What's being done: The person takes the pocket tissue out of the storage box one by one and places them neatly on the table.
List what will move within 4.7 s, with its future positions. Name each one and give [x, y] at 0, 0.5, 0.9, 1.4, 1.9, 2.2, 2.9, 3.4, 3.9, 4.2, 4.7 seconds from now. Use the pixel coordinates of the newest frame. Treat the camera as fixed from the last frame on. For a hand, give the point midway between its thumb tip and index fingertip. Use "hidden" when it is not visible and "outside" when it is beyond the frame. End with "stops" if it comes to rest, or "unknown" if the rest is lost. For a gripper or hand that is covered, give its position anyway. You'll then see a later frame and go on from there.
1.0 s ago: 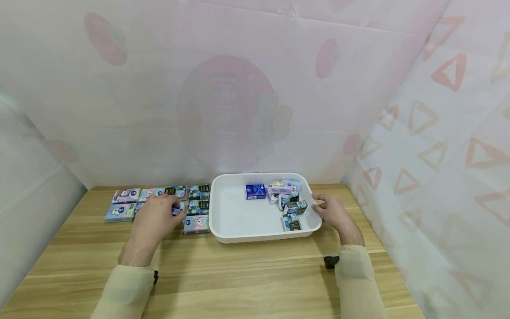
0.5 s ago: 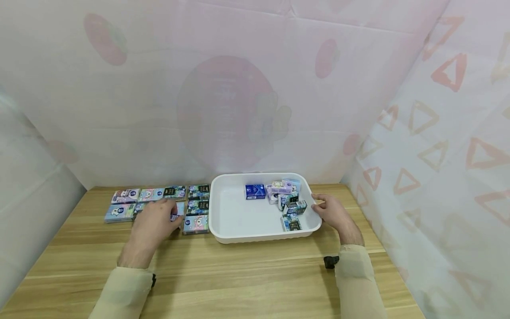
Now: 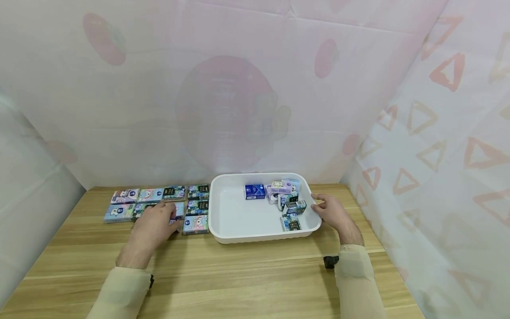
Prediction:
left hand: [172, 222] [170, 231] [172, 224] [171, 226] [184, 214] [201, 208] [239, 208] [261, 211] [280, 210] [288, 209] [293, 208]

